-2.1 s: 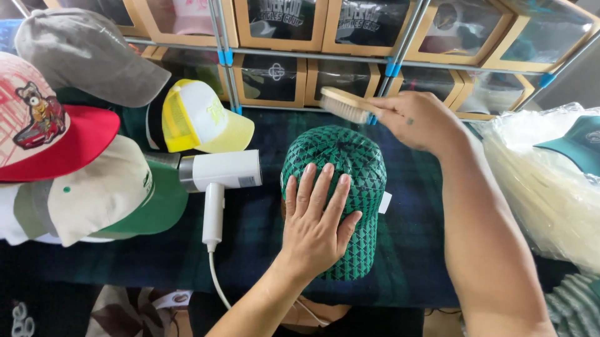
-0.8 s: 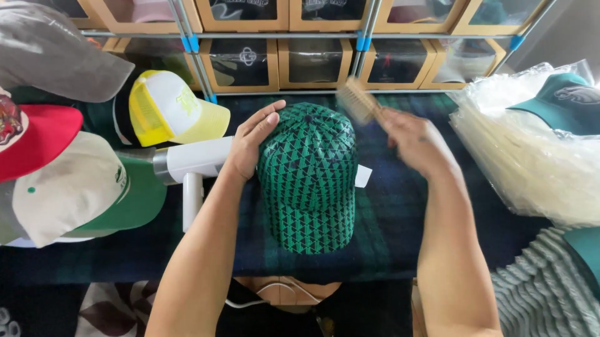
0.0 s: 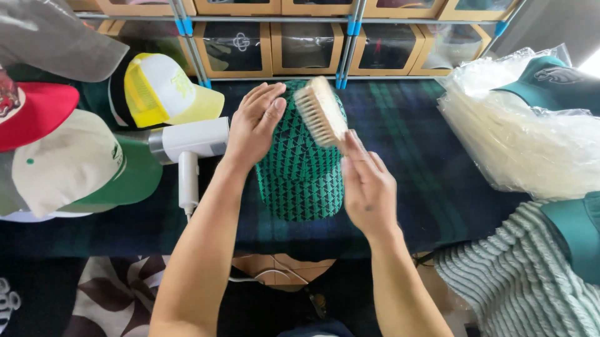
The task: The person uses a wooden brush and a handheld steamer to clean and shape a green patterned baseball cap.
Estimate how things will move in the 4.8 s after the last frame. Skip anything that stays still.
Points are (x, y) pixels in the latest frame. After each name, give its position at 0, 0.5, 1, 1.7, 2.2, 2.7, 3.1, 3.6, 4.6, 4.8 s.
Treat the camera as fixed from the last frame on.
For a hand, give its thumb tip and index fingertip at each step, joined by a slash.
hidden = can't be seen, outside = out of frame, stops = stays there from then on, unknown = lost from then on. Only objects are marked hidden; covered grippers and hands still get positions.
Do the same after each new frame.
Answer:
wooden brush: (324, 116) (362, 134) (355, 119) (323, 207) (375, 170) (261, 190) (260, 229) (307, 202) (294, 135) (357, 98)
left hand: (282, 99)/(284, 87) (271, 99)/(275, 85) (269, 99)/(271, 85) (278, 213)/(291, 202) (282, 213)/(284, 205) (300, 231)/(281, 198) (297, 234)/(280, 205) (264, 217)/(285, 206) (287, 213)/(294, 212) (287, 213)/(293, 211)
right hand: (348, 160)/(344, 136) (368, 170)/(371, 145) (366, 152)/(365, 131) (345, 229)/(345, 218) (394, 199)/(394, 185) (295, 201)/(277, 184) (294, 238)/(284, 229) (333, 220)/(335, 208) (324, 161)/(323, 159) (368, 128)/(376, 123)

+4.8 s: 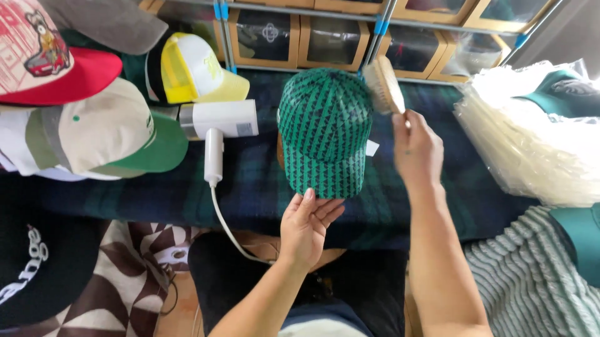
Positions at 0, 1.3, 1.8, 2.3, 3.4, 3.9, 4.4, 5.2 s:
wooden brush: (387, 90) (380, 146) (381, 122) (373, 134) (345, 64) (377, 85) (381, 100) (385, 111)
left hand: (310, 192)/(316, 192) (325, 79)/(321, 70) (315, 79)/(312, 67) (312, 81)/(311, 70) (313, 82)/(312, 75) (310, 84)/(313, 77) (307, 84)/(310, 77) (303, 85)/(308, 78)
right hand: (395, 119)/(402, 115) (380, 182)/(390, 161) (387, 142)/(388, 129) (377, 170)/(388, 145) (365, 81)/(360, 72) (395, 93)/(388, 95) (404, 124)/(386, 116) (393, 144)/(398, 124)

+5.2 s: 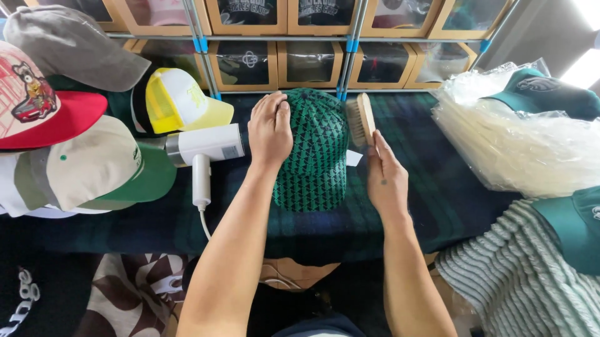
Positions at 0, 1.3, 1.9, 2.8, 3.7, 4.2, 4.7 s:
wooden brush: (363, 123) (345, 158) (357, 144) (357, 130) (353, 102) (377, 47) (304, 54)
left hand: (282, 105)/(288, 98) (286, 103)/(289, 96) (286, 102)/(289, 95) (287, 102)/(288, 96) (288, 102)/(289, 95) (288, 78)/(292, 80) (285, 75)/(290, 84)
right hand: (373, 153)/(376, 134) (349, 190)/(357, 176) (362, 160)/(359, 163) (364, 136)/(367, 147) (371, 130)/(367, 125) (379, 84)/(381, 76) (288, 135)/(296, 112)

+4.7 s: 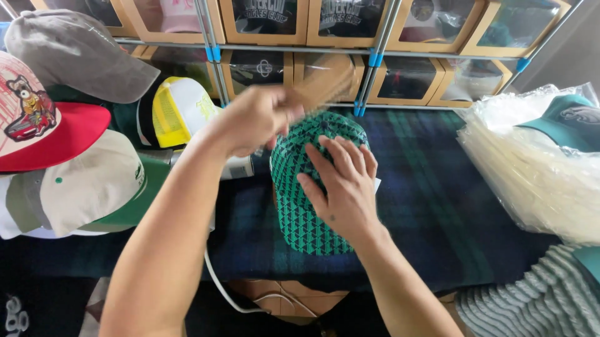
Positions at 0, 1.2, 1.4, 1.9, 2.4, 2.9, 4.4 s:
wooden brush: (321, 84) (301, 103) (299, 105) (269, 125) (252, 151) (263, 152) (291, 148)
green patterned baseball cap: (317, 182) (315, 178) (313, 178) (318, 180) (322, 180) (324, 179) (330, 180)
left hand: (298, 108)/(303, 115) (294, 108)/(286, 112) (285, 96)/(273, 106) (250, 129)/(247, 135) (245, 171)/(249, 164) (257, 163)/(264, 182) (288, 187)/(275, 159)
right hand: (298, 175)/(309, 149) (297, 173)/(304, 147) (309, 160)/(315, 144) (341, 132)/(341, 124) (329, 116)/(327, 112) (332, 117)/(329, 112) (348, 117)/(339, 117)

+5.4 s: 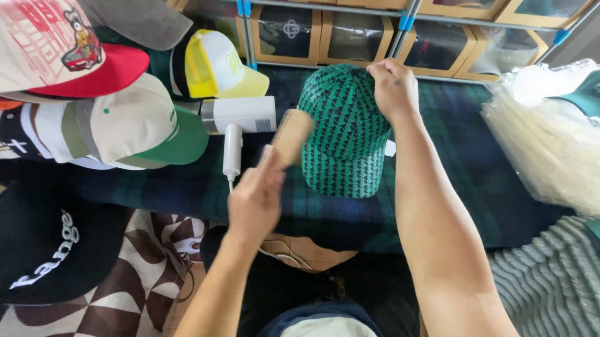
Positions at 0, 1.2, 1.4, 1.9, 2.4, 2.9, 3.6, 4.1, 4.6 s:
wooden brush: (290, 140) (323, 91) (292, 111) (305, 111) (306, 72) (345, 54) (281, 130) (341, 135) (310, 150)
left hand: (278, 176)/(270, 150) (310, 128)/(311, 104) (288, 150)/(281, 123) (297, 146)/(290, 122) (294, 95)/(293, 86) (328, 59)/(323, 69) (268, 136)/(263, 143) (331, 182)/(329, 171) (293, 183)/(313, 173)
right hand: (374, 66)/(365, 73) (374, 67)/(366, 62) (375, 70)/(364, 66) (370, 64)/(364, 63) (370, 64)/(364, 62) (380, 71)/(374, 70) (385, 68)/(386, 72) (330, 185)/(354, 148) (332, 183)/(330, 164)

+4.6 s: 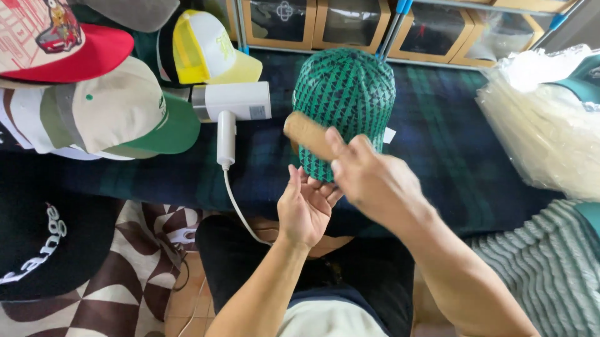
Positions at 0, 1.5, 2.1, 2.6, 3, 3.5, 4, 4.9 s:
wooden brush: (312, 137) (378, 80) (382, 48) (441, 106) (426, 134) (431, 143) stops
green patterned baseball cap: (343, 110) (340, 118) (358, 118) (354, 119) (351, 117) (342, 112) (344, 113) (335, 43)
left hand: (292, 171)/(312, 161) (311, 174)/(312, 172) (373, 84)/(359, 58) (368, 85)/(353, 59) (366, 85)/(351, 60) (314, 86)/(289, 75) (303, 88)/(294, 91) (303, 20)/(294, 32)
right hand: (334, 171)/(331, 152) (387, 114)/(390, 92) (395, 66)/(389, 69) (445, 134)/(453, 120) (428, 157)/(428, 149) (391, 94)/(384, 91) (404, 101)/(399, 98) (376, 38)/(380, 28)

